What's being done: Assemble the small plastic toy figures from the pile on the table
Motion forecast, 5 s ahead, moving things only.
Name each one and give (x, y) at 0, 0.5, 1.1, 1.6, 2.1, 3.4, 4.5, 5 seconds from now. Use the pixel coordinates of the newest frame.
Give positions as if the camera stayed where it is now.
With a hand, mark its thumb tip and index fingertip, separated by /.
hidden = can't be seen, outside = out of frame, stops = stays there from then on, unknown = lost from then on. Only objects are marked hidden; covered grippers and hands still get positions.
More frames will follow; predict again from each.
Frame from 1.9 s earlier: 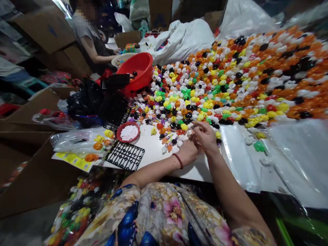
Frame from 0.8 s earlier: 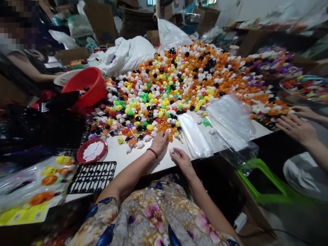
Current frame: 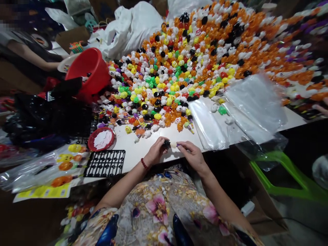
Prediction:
black toy head: (167, 143) (169, 147) (188, 127) (180, 129) (171, 131) stops
cream and purple toy stem: (175, 145) (176, 148) (195, 132) (180, 135) stops
orange pumpkin toy head: hidden hidden hidden (158, 131) (143, 143) (151, 145) hidden hidden
black toy stem: hidden hidden hidden hidden (149, 126) (158, 148) hidden hidden
left hand: (168, 141)/(169, 143) (167, 140)/(167, 147) (171, 130)/(170, 130) (161, 130)/(160, 127) (141, 140)/(143, 140) (149, 141)/(149, 143) (139, 137)/(140, 130) (137, 129)/(140, 124)
right hand: (178, 146)/(175, 145) (174, 149)/(172, 149) (194, 135)/(191, 131) (171, 133)/(168, 129) (152, 129)/(146, 126) (158, 151)/(154, 147) (163, 130)/(160, 126) (149, 121)/(147, 122)

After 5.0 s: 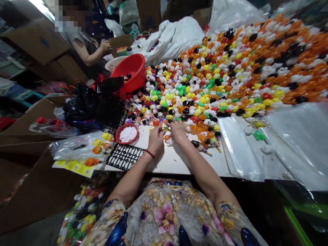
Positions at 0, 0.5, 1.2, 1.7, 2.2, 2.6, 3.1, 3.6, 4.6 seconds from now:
orange toy stem: hidden (189, 145) (180, 151) (183, 156) (183, 162) (210, 145) hidden hidden hidden
black toy head: hidden hidden (172, 149) (175, 155) (191, 146) (203, 138) hidden hidden hidden
white toy head: hidden hidden hidden hidden hidden hidden (163, 142) (159, 150) (170, 160)
orange toy stem: hidden hidden hidden hidden hidden hidden (168, 138) (166, 147) (175, 159)
left hand: (161, 132)/(163, 129) (168, 124)/(169, 123) (171, 139)/(175, 148) (176, 144)/(177, 153) (180, 148)/(179, 156) (179, 143)/(180, 143) (165, 137)/(164, 137) (156, 138)/(159, 146) (170, 145)/(171, 158)
right hand: (173, 128)/(171, 128) (189, 149)/(186, 145) (184, 153)/(180, 150) (185, 158)/(182, 156) (181, 162)/(178, 163) (209, 149)/(206, 144) (173, 138)/(169, 134) (171, 148)/(166, 146) (175, 160)/(171, 160)

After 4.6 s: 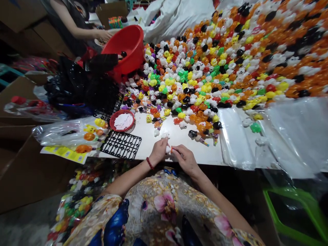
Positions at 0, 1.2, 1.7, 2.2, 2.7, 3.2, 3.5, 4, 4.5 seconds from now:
white ghost toy head: (165, 136) (155, 130) (156, 137) (164, 141) (163, 144) (160, 138) (164, 139) (166, 141) (169, 141)
left hand: (169, 134)/(168, 147) (164, 142)/(166, 140) (158, 131)/(157, 136) (165, 133)/(165, 136) (162, 134)/(165, 143) (164, 136)/(160, 138) (167, 139)/(166, 138) (171, 141)/(169, 141) (172, 138)/(170, 142)
right hand: (173, 150)/(169, 149) (160, 128)/(155, 128) (169, 136)/(166, 130) (171, 145)/(169, 139) (174, 147)/(169, 144) (175, 148)/(171, 146) (177, 147)/(173, 145) stops

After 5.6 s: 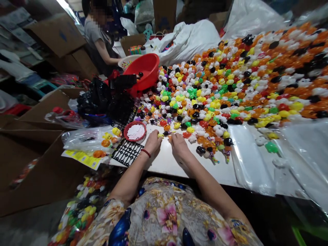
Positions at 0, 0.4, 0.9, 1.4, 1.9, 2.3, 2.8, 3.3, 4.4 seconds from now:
yellow toy head: (160, 135) (169, 142) (176, 148) (179, 154) (177, 150) (182, 154) hidden hidden hidden
orange toy stem: (170, 139) (179, 151) (184, 155) (185, 158) (183, 155) (187, 157) hidden hidden hidden
orange pumpkin toy head: (167, 128) (167, 128) (167, 128) (167, 128) (167, 128) (167, 128) (166, 129) (166, 143) hidden
black toy stem: (167, 133) (167, 133) (167, 133) (167, 133) (167, 133) (167, 133) (171, 139) (175, 145) (184, 157)
left hand: (161, 138)/(160, 135) (169, 141)/(167, 139) (176, 145)/(172, 145) (180, 150)/(177, 154) (181, 148)/(176, 154) (182, 150)/(181, 156) (169, 129)/(167, 128) (167, 134)/(165, 141) (182, 149)/(180, 153)
right hand: (171, 140)/(168, 135) (179, 154)/(176, 147) (184, 158)/(181, 151) (184, 159)/(182, 158) (183, 157)/(181, 153) (188, 158)/(184, 158) (173, 140)/(168, 135) (176, 148)/(172, 144) (183, 160)/(178, 154)

